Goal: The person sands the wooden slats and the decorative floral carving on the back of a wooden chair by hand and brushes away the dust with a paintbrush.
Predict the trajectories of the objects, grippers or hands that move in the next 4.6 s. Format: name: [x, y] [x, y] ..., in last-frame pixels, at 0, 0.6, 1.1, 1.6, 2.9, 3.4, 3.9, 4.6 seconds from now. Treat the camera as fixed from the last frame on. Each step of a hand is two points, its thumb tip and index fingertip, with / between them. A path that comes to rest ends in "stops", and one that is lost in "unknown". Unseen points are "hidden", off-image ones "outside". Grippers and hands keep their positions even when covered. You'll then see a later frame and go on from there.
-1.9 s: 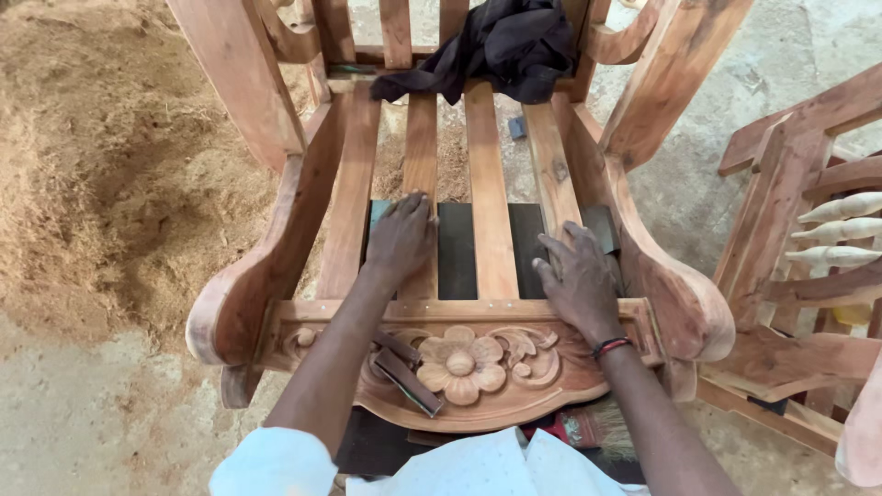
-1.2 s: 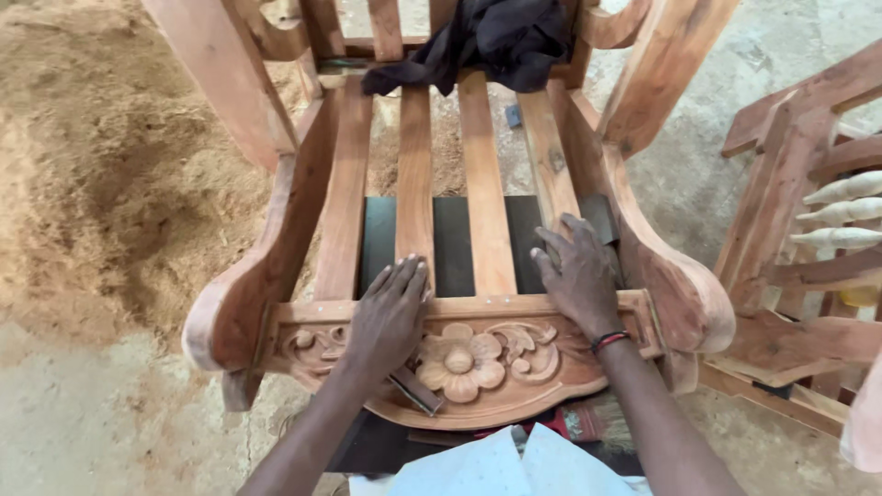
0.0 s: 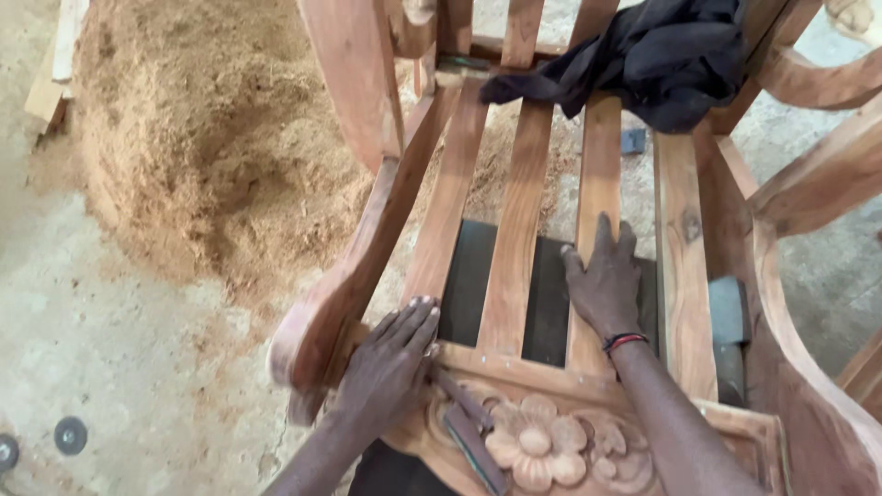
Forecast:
left hand: [436, 337]/[434, 298] [458, 248]/[456, 220] [468, 220]/[465, 198] [471, 215]/[469, 194] [474, 191]/[471, 168] [472, 191]/[469, 173] [475, 192]/[474, 167] [484, 168]/[483, 152]
right hand: [568, 251]/[608, 215] [577, 228]/[607, 191] [576, 220]/[605, 182] [576, 215]/[604, 178] [578, 203]/[605, 165] stops

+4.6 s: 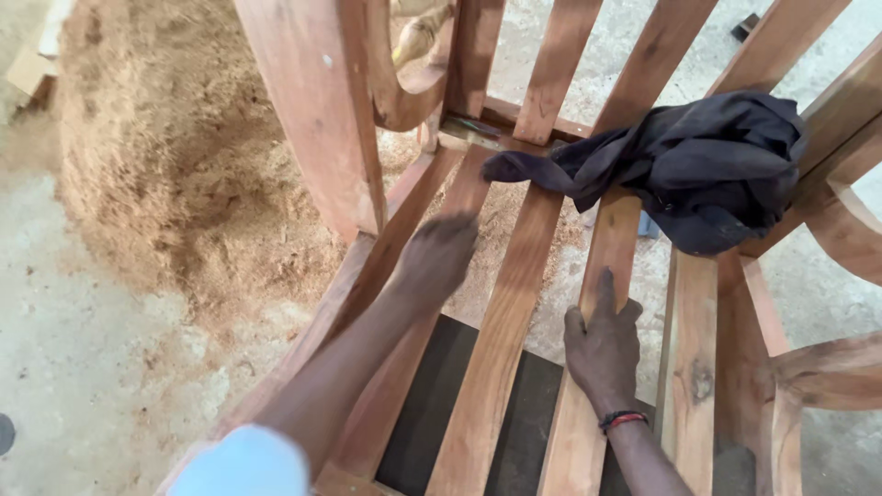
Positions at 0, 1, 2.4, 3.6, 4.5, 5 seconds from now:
left hand: [469, 248]/[471, 227] [490, 218]/[486, 205] [475, 196]/[471, 189] [446, 316]/[449, 284] [318, 467]/[309, 438] [310, 453]/[314, 423]
right hand: [572, 311]/[611, 271] [570, 313]/[608, 272] [572, 311]/[613, 269] [579, 305]/[621, 263] [413, 458]/[425, 451] [363, 439]/[347, 398]

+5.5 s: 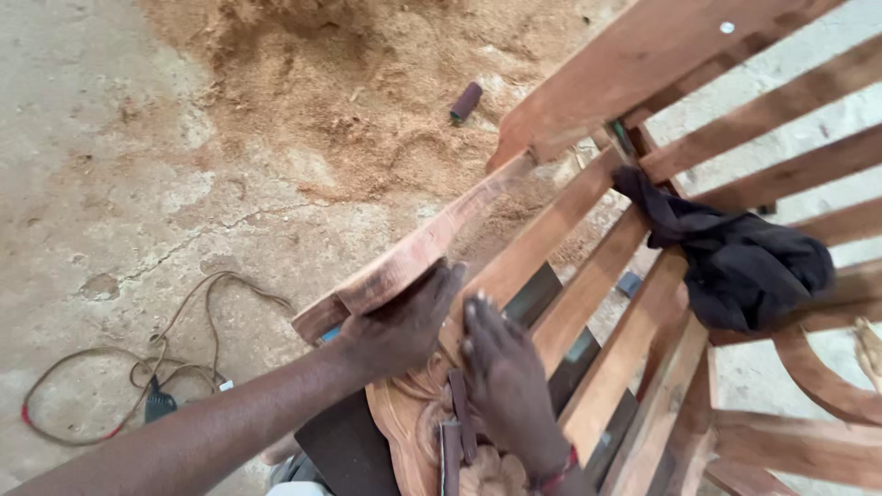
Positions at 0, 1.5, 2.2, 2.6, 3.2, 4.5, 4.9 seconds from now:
left hand: [435, 309]/[451, 267] [436, 312]/[461, 261] [435, 315]/[469, 257] [441, 319]/[474, 253] [439, 319]/[464, 274] [454, 329]/[458, 281] [452, 336]/[455, 285]
right hand: [478, 328]/[478, 289] [518, 264]/[515, 251] [543, 257]/[536, 237] [551, 280]/[548, 248] [472, 350]/[483, 310] [522, 289]/[537, 262] [568, 221]/[567, 222]

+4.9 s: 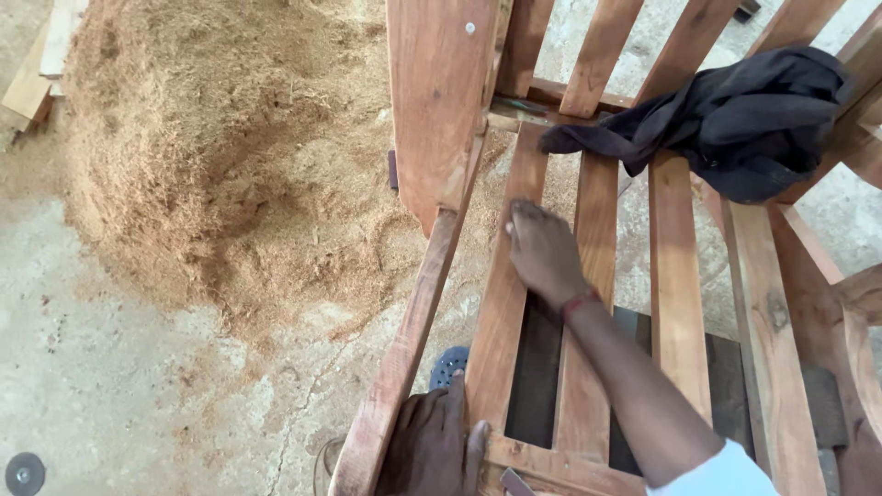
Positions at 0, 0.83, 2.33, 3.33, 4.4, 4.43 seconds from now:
left hand: [482, 428]/[453, 376] [485, 417]/[450, 366] [421, 429]/[389, 389] [443, 437]/[409, 385] [482, 444]/[469, 384] [486, 446]/[473, 384]
right hand: [513, 233]/[516, 229] [519, 193]/[522, 193] [489, 305]/[462, 285] [489, 489]/[465, 451] [578, 250]/[562, 232] [599, 271]/[578, 249]

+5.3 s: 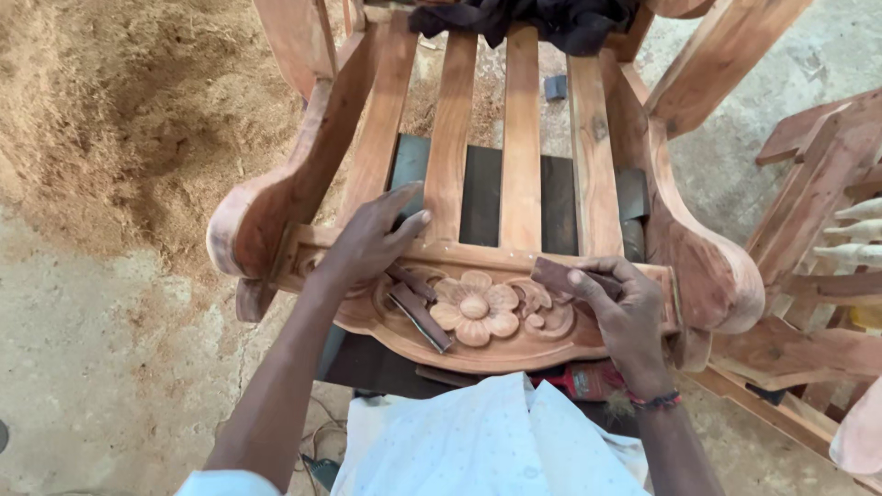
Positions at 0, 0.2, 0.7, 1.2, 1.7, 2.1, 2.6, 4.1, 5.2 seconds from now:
folded brown sandpaper sheet: [565, 278] [552, 272] [521, 254] [540, 259] [525, 300] [542, 288] [448, 336] [426, 337] hidden
small sandpaper piece with printed numbers: hidden hidden hidden hidden hidden hidden [454, 372] [462, 393] [468, 363]
left hand: [426, 218]/[420, 190] [426, 286]/[423, 239] [483, 364]/[495, 309] [457, 383]/[441, 365] [460, 388]/[453, 374] [455, 392]/[450, 378] [420, 361]/[422, 328] [415, 343]/[411, 311] [470, 384]/[481, 338]
right hand: [575, 274]/[575, 268] [558, 278]/[562, 260] [530, 265]/[527, 223] [550, 257]/[547, 240] [531, 297]/[534, 271] [544, 285]/[547, 267] [456, 334]/[454, 320] [481, 396]/[468, 367] [473, 370]/[488, 369]

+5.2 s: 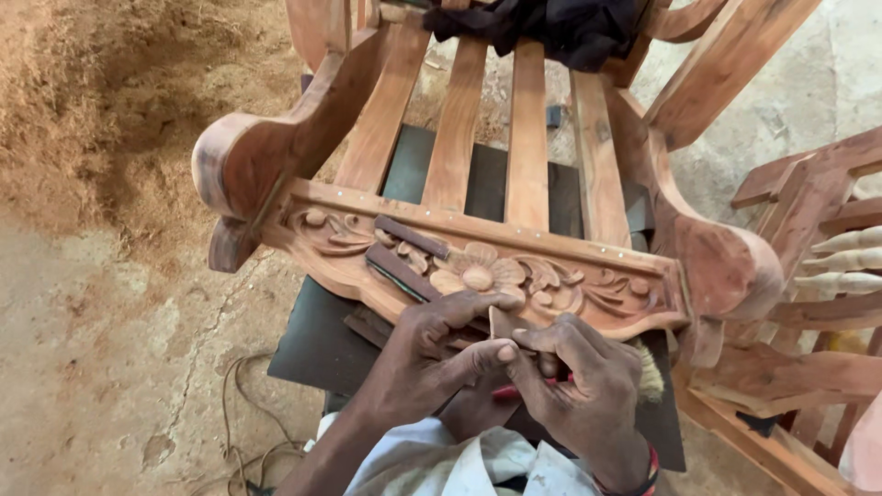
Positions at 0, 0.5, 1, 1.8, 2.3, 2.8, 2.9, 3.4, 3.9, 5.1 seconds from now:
small sandpaper piece with printed numbers: [504, 328] [528, 324] [537, 313] [537, 303] [535, 321] [398, 222] [394, 220] hidden hidden hidden
red-handled paintbrush: [642, 372] [642, 372] [642, 372] [642, 372] [642, 372] [550, 365] [558, 369] [616, 235] [408, 161] [329, 145]
thick sandpaper roll with green core: [401, 274] [401, 274] [401, 274] [401, 274] [401, 274] [401, 274] [401, 274] [401, 274] [409, 278] [246, 114]
thin brown sandpaper roll: [412, 237] [412, 237] [412, 237] [412, 237] [412, 237] [412, 237] [412, 237] [412, 237] hidden [266, 125]
left hand: [505, 355]/[516, 308] [503, 317]/[529, 319] [512, 307]/[531, 275] [506, 290]/[525, 277] [513, 290]/[516, 302] [407, 227]/[407, 218] [399, 227]/[408, 212] [425, 274]/[405, 232] [411, 281]/[391, 257] [270, 151]/[292, 163]
right hand: [506, 343]/[526, 340] [562, 332]/[555, 316] [566, 320]/[556, 288] [565, 310]/[548, 289] [563, 312]/[532, 330] [567, 388]/[563, 362] [568, 387]/[569, 368] [633, 232]/[642, 224] [404, 189]/[406, 196] [333, 184]/[345, 188]

